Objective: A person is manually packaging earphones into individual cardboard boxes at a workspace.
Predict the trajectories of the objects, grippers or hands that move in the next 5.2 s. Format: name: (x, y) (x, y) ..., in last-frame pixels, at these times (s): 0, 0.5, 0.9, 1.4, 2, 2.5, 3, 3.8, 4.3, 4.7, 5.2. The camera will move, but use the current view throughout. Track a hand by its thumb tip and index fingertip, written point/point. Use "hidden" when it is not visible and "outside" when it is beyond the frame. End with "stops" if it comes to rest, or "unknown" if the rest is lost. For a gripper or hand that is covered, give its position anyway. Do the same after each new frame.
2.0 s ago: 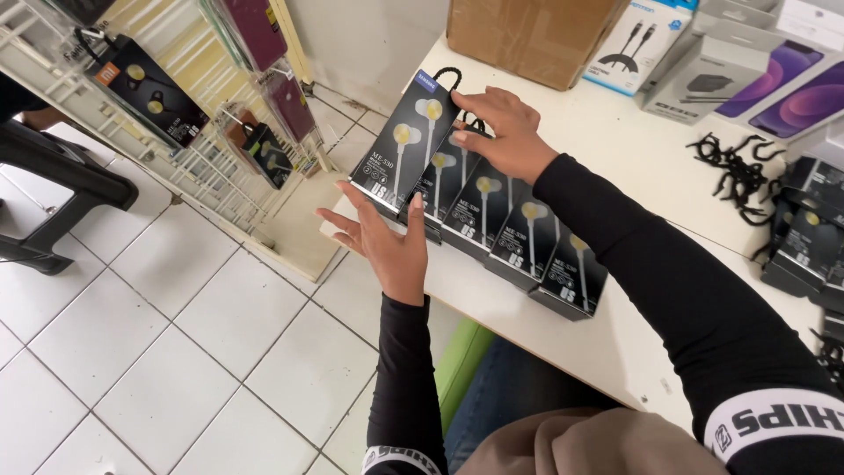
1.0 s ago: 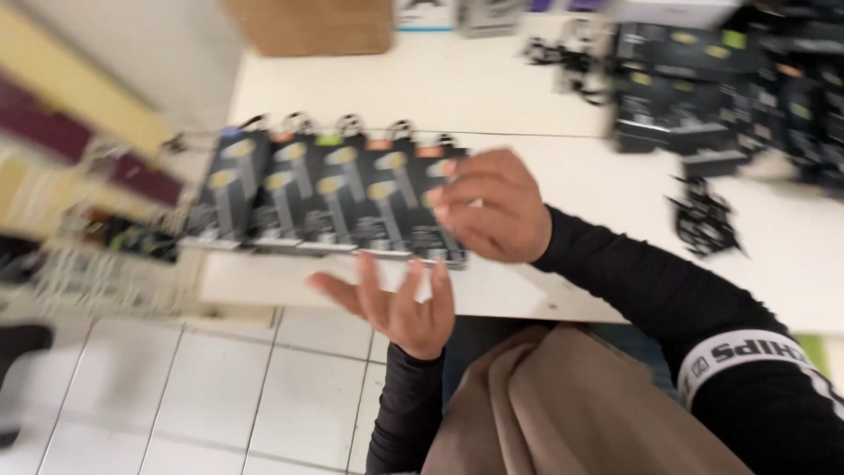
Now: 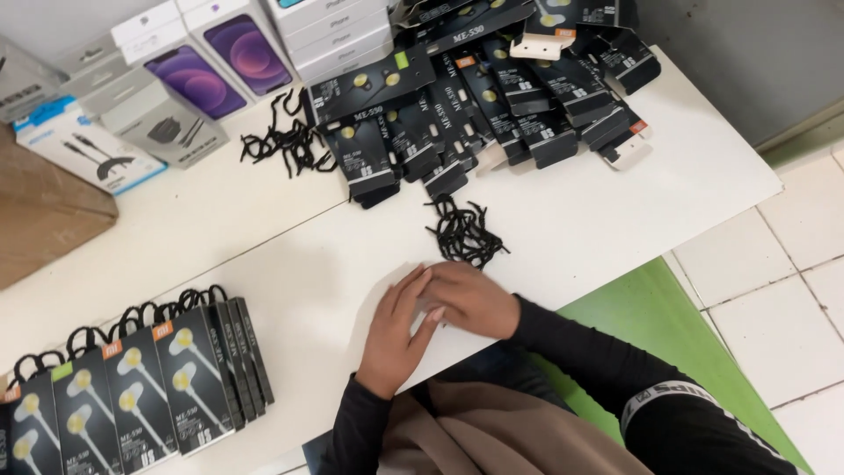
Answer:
black earphone box with green label: hidden (574, 75) (567, 83) (388, 269) (337, 306) (335, 305) (341, 298) (346, 288) (341, 295) (340, 298) (336, 304)
left hand: (438, 312)/(428, 271) (592, 129)/(567, 98) (583, 122)/(564, 93) (395, 289)/(369, 248) (372, 319)/(342, 291) (383, 325)/(342, 291) (388, 323)/(344, 288) (332, 267)/(300, 246) (296, 264)/(277, 247) (303, 261)/(289, 251) (297, 270)/(275, 264)
right hand: (424, 311)/(426, 306) (562, 123)/(578, 78) (564, 134)/(552, 113) (438, 329)/(425, 298) (382, 319)/(362, 306) (360, 293)/(347, 279) (323, 258)/(317, 230) (322, 243)/(325, 239) (321, 239)/(326, 234) (316, 232)/(323, 234) (319, 241)/(322, 228)

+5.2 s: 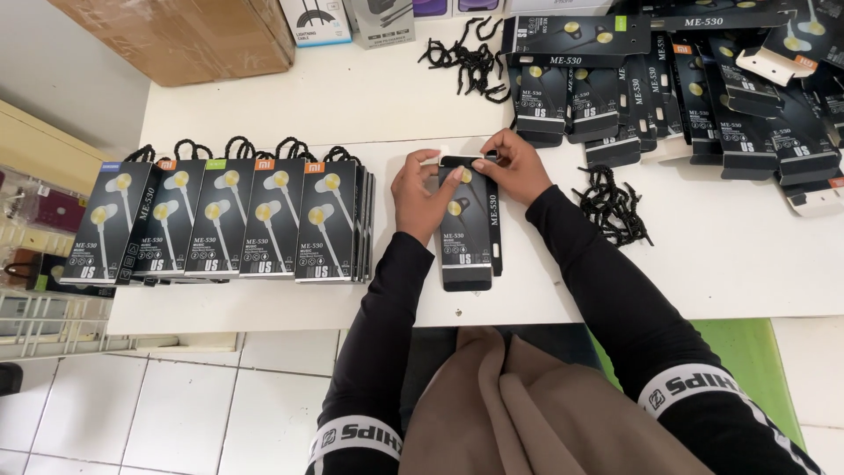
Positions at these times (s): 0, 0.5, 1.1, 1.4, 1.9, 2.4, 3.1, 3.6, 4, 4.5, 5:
black earphone box with green label: (468, 223) (468, 230) (474, 230) (473, 160) (431, 148) (473, 208) (470, 225) (469, 224) (475, 228) (473, 159) (429, 156)
left hand: (459, 172)/(440, 158) (441, 169)/(423, 140) (450, 168)/(448, 184) (402, 162)/(433, 144) (388, 159)/(363, 146) (441, 170)/(440, 156) (444, 174)/(442, 152) (449, 171)/(445, 157) (453, 168)/(448, 173) (404, 159)/(427, 140) (418, 161)/(378, 138)
right hand: (475, 160)/(483, 150) (470, 172)/(479, 166) (476, 167)/(471, 152) (522, 120)/(522, 128) (492, 201)/(490, 179) (484, 166)/(478, 132) (474, 169)/(478, 156) (471, 169)/(472, 164) (472, 170)/(474, 164) (520, 124)/(521, 126) (479, 194)/(467, 182)

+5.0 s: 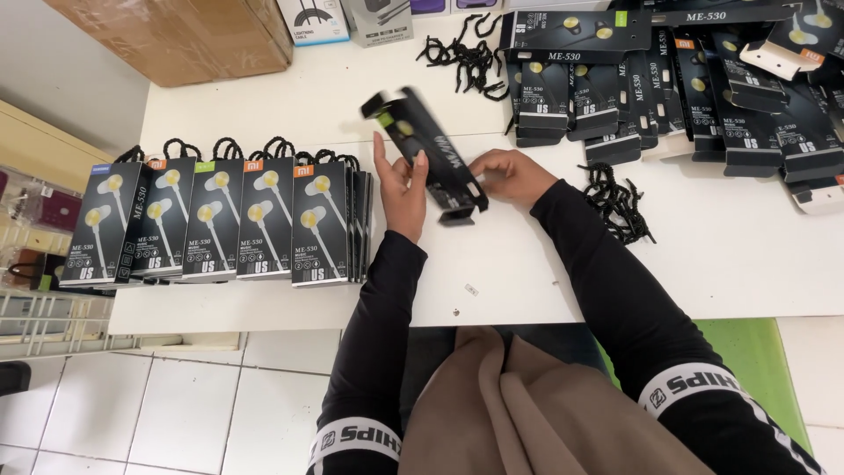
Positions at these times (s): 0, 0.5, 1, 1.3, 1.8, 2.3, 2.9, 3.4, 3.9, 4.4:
black earphone box with green label: (426, 154) (460, 177) (462, 179) (448, 169) (458, 171) (461, 154) (457, 166) (464, 194) (474, 219) (476, 222)
left hand: (415, 160)/(374, 137) (475, 187)/(437, 137) (473, 188)/(454, 148) (448, 178)/(454, 160) (465, 178)/(462, 161) (437, 163)/(449, 154) (434, 157)/(420, 132) (444, 174)/(427, 133) (456, 181)/(449, 162) (460, 186)/(454, 179)
right hand: (477, 193)/(464, 181) (480, 180)/(472, 154) (470, 183)/(468, 127) (467, 173)/(460, 143) (472, 164)/(475, 136) (469, 163)/(475, 150) (479, 156)/(471, 147) (477, 170)/(473, 127) (475, 169)/(474, 158) (477, 177)/(471, 158)

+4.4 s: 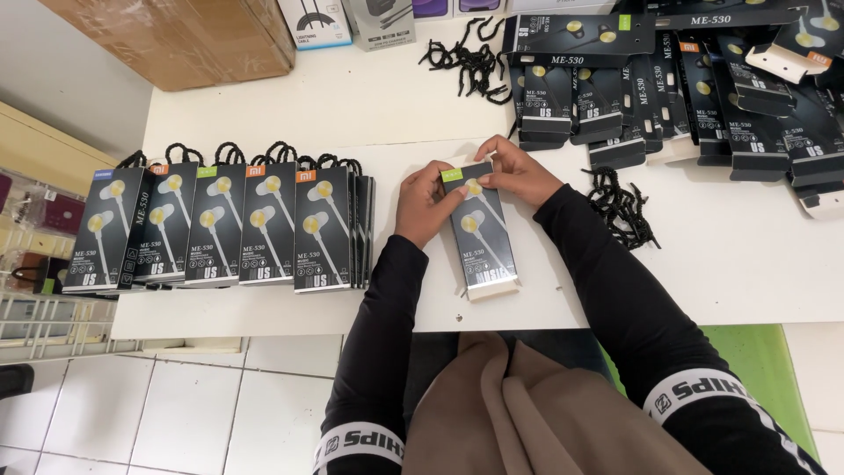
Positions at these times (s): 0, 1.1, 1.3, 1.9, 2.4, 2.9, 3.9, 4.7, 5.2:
black earphone box with green label: (479, 226) (467, 191) (465, 192) (457, 177) (501, 113) (460, 178) (475, 205) (472, 202) (483, 189)
left hand: (463, 190)/(457, 183) (440, 167)/(423, 142) (438, 164)/(422, 137) (428, 162)/(427, 134) (425, 160)/(418, 133) (452, 170)/(418, 133) (463, 172)/(442, 153) (446, 165)/(437, 154) (464, 180)/(439, 147)
right hand: (480, 181)/(474, 161) (483, 161)/(478, 130) (479, 172)/(477, 133) (469, 186)/(471, 131) (503, 135)/(499, 130) (474, 178)/(474, 144) (476, 170)/(468, 143) (489, 155)/(483, 139) (492, 141)/(478, 122)

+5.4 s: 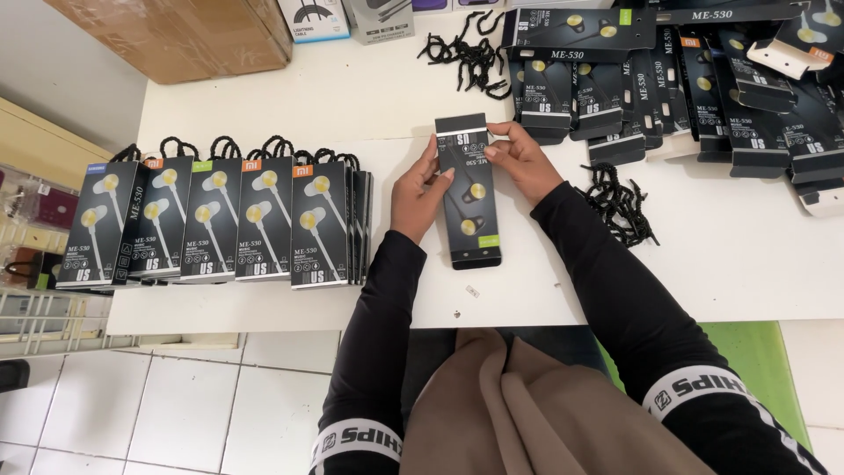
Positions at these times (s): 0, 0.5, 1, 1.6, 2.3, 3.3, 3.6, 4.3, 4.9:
black earphone box with green label: (468, 191) (462, 196) (470, 182) (507, 121) (488, 204) (524, 245) (522, 308) (509, 311) (507, 327)
short black cord: hidden hidden hidden hidden hidden hidden hidden (536, 294) (526, 307)
left hand: (451, 170)/(433, 135) (446, 173)/(442, 140) (452, 171)/(418, 130) (429, 160)/(427, 134) (480, 193)/(455, 138) (565, 286)/(498, 185) (498, 324)/(490, 230) (480, 313)/(521, 275) (489, 299)/(495, 296)
right hand: (489, 149)/(485, 129) (492, 140)/(493, 139) (481, 158)/(481, 135) (516, 138)/(542, 107) (577, 209)/(583, 195) (552, 241)/(550, 234) (556, 268)/(545, 261) (525, 297)/(542, 251) (528, 308)/(501, 287)

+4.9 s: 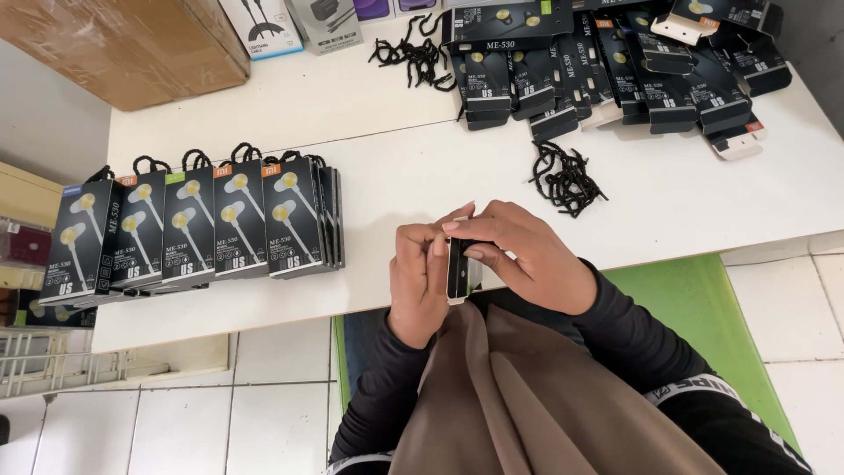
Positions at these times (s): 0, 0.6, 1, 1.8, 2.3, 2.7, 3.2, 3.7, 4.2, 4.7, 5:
black earphone box with green label: (459, 264) (420, 243) (450, 247) (451, 242) (455, 232) (456, 240) (452, 232) (453, 197) (432, 166) (460, 103) (445, 157)
short black cord: (472, 244) (457, 235) (489, 214) (484, 206) (483, 203) (481, 202) (479, 194) (437, 130) (449, 169) (458, 201) (463, 217)
left hand: (440, 242)/(447, 240) (441, 265)/(412, 226) (470, 285)/(435, 237) (497, 266)/(458, 255) (456, 245)/(452, 263) (491, 257)/(444, 228) (486, 247)/(433, 211) (445, 182)/(410, 143) (397, 140)/(378, 137) (413, 143)/(406, 152) (413, 142)/(391, 126)
right hand: (476, 246)/(449, 228) (488, 254)/(486, 234) (497, 254)/(526, 223) (482, 253)/(482, 243) (497, 232)/(486, 233) (501, 227)/(489, 224) (513, 207)/(503, 204) (468, 139)/(471, 124) (443, 156)/(436, 115) (470, 111)/(459, 103) (451, 145)/(452, 100)

